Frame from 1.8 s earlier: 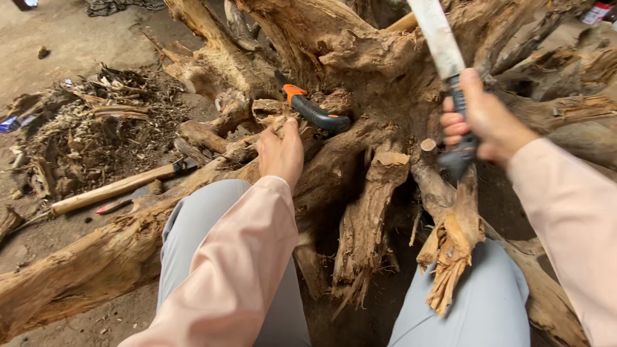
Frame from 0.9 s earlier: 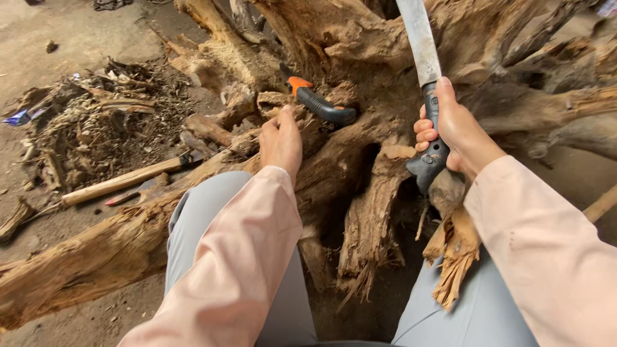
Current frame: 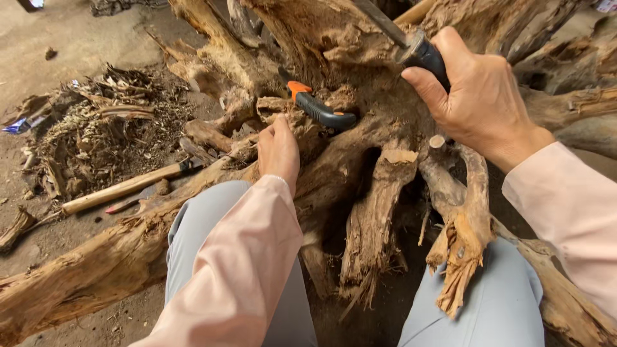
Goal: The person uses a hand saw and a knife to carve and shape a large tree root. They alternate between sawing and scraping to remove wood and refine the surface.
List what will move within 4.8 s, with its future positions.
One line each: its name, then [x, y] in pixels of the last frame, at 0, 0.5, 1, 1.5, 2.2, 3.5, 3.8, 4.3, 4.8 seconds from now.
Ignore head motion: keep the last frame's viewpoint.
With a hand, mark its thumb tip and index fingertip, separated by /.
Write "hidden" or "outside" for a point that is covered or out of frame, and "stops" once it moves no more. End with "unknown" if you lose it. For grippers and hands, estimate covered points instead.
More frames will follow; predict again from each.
black-handled machete: [403, 40] [446, 29] [479, 46] [479, 45] [544, 17] [479, 59] [584, 120] [473, 70] [550, 26]
right hand: [425, 79]/[450, 74] [452, 65]/[469, 70] [479, 55]/[478, 82] [497, 54]/[482, 96] [569, 10]/[529, 58] [502, 70]/[491, 106] [596, 9]/[560, 51] [488, 75]/[477, 110] [550, 12]/[524, 46]

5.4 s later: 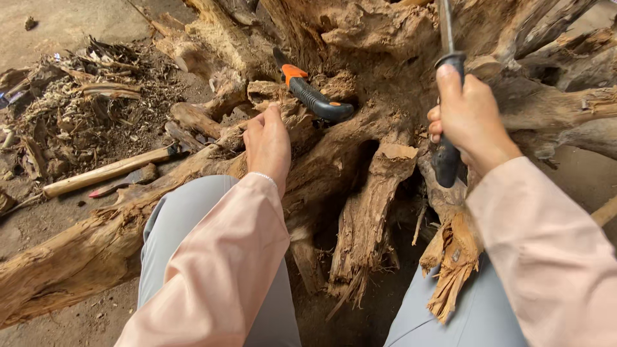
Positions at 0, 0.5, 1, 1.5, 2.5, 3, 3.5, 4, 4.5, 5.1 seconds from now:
black-handled machete: [448, 46] [454, 52] [422, 47] [401, 45] [442, 42] [462, 56] [467, 65] [477, 64] [450, 57] [463, 67]
left hand: [270, 104]/[267, 116] [264, 104]/[271, 118] [268, 105]/[277, 119] [264, 106]/[279, 124] [265, 104]/[282, 124] [264, 103]/[279, 122] stops
right hand: [442, 66]/[438, 94] [451, 63]/[474, 63] [435, 81]/[459, 70] [431, 87]/[459, 71] [447, 71]/[475, 77] [461, 76]/[474, 79] [462, 81]/[475, 91] [465, 81]/[483, 91] [456, 86]/[471, 89] [460, 81]/[480, 98]

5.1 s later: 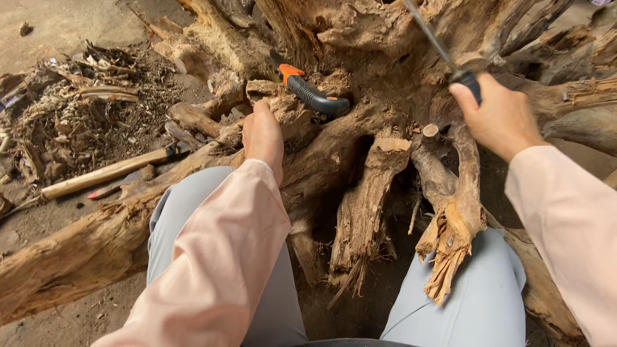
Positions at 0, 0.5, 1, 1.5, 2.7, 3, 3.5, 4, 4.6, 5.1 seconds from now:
black-handled machete: [451, 65] [476, 53] [450, 59] [423, 65] [458, 76] [576, 4] [449, 49] [446, 50] [453, 58] [478, 27]
left hand: [259, 99]/[274, 119] [260, 101]/[276, 120] [257, 99]/[274, 119] [255, 101]/[272, 115] [246, 101]/[265, 111] [248, 100]/[265, 110] [250, 103]/[268, 114] [250, 104]/[270, 112] [251, 103]/[269, 113] [254, 103]/[273, 117]
right hand: [449, 78]/[468, 94] [500, 60]/[478, 100] [480, 69]/[462, 102] [448, 73]/[426, 107] [478, 90]/[462, 125] [579, 22]/[546, 64] [461, 64]/[449, 96] [461, 49]/[447, 86] [463, 59]/[453, 89] [481, 19]/[478, 50]

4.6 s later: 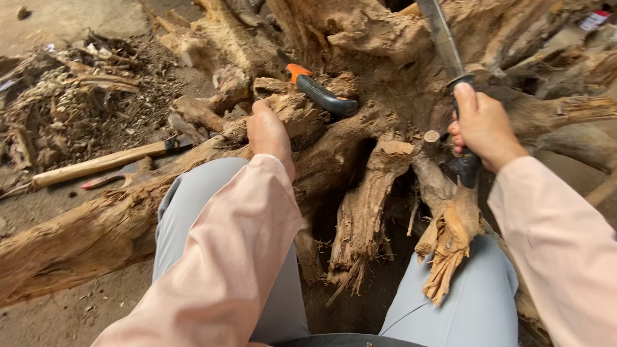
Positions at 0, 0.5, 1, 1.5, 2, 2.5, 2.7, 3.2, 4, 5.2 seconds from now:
black-handled machete: [455, 68] [480, 40] [503, 10] [519, 9] [508, 32] [464, 163] [450, 220] [433, 228] [439, 208] [443, 214]
orange and black folding saw: [299, 73] [299, 73] [299, 73] [299, 73] [299, 73] [299, 73] [299, 73] [297, 67] [189, 73] [318, 51]
left hand: [258, 99]/[274, 111] [260, 100]/[277, 115] [262, 102]/[277, 119] [261, 103]/[279, 119] [260, 105]/[276, 119] [283, 99]/[290, 109] [310, 94]/[323, 114] [314, 69]/[327, 76] [131, 122]/[144, 131] [242, 135]/[251, 148]
right hand: [465, 70]/[454, 98] [483, 33]/[478, 62] [489, 36]/[477, 69] [511, 21]/[492, 59] [527, 27]/[488, 70] [482, 201]/[455, 222] [473, 260]/[457, 285] [434, 278]/[447, 289] [447, 252]/[467, 260] [443, 236]/[474, 230]

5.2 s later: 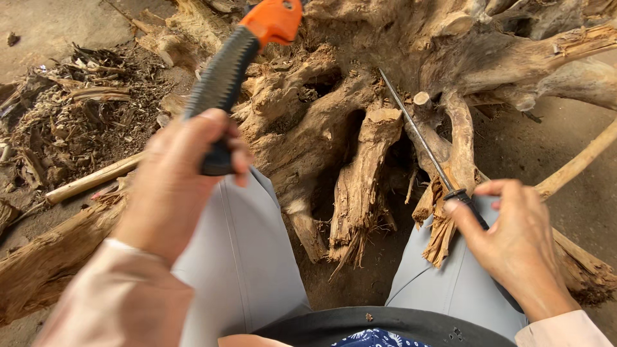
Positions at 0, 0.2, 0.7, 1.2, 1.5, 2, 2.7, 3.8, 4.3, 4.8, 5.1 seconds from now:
orange and black folding saw: [272, 21] [333, 22] [405, 17] outside outside outside outside [529, 173] [483, 174] [486, 179] [507, 146]
left hand: [217, 123]/[231, 135] [335, 148]/[329, 152] [343, 112]/[329, 100] [294, 96]/[288, 74] [297, 91]/[290, 75] [297, 93]/[289, 69] [294, 95]/[291, 78] unknown
right hand: [446, 200]/[478, 190] [413, 137]/[393, 145] [429, 58]/[447, 73] [435, 2]/[461, 39] outside/[456, 40] [446, 19]/[468, 55] [426, 11]/[454, 47] [506, 258]/[532, 268] [467, 257]/[490, 266] [470, 261]/[493, 268] [490, 226]/[500, 228]

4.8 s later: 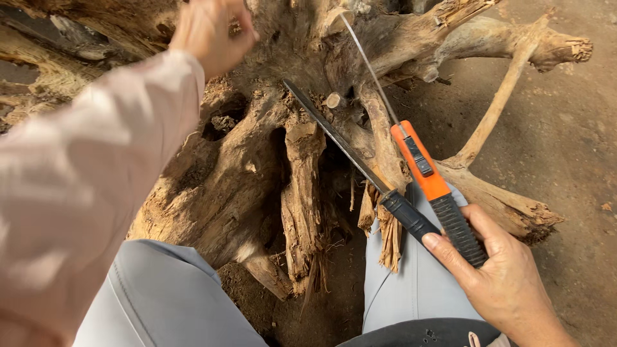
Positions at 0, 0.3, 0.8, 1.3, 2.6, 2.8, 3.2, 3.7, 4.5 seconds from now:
black-handled machete: [374, 179] [374, 179] [374, 179] [374, 179] [391, 166] [388, 167] [381, 163] [386, 160] [241, 193]
orange and black folding saw: [418, 159] [424, 127] [420, 82] [246, 142] outside outside outside outside outside
left hand: [263, 27]/[253, 39] [328, 143]/[326, 167] [316, 184]/[323, 182] [320, 202]/[321, 193] outside/[14, 229] outside outside unknown
right hand: [429, 239]/[451, 238] [434, 205]/[444, 201] [461, 145]/[450, 138] [355, 221]/[338, 213] [409, 186]/[410, 216] [411, 186]/[408, 216] [405, 185]/[402, 212] [399, 189]/[400, 211] [272, 193]/[260, 212]

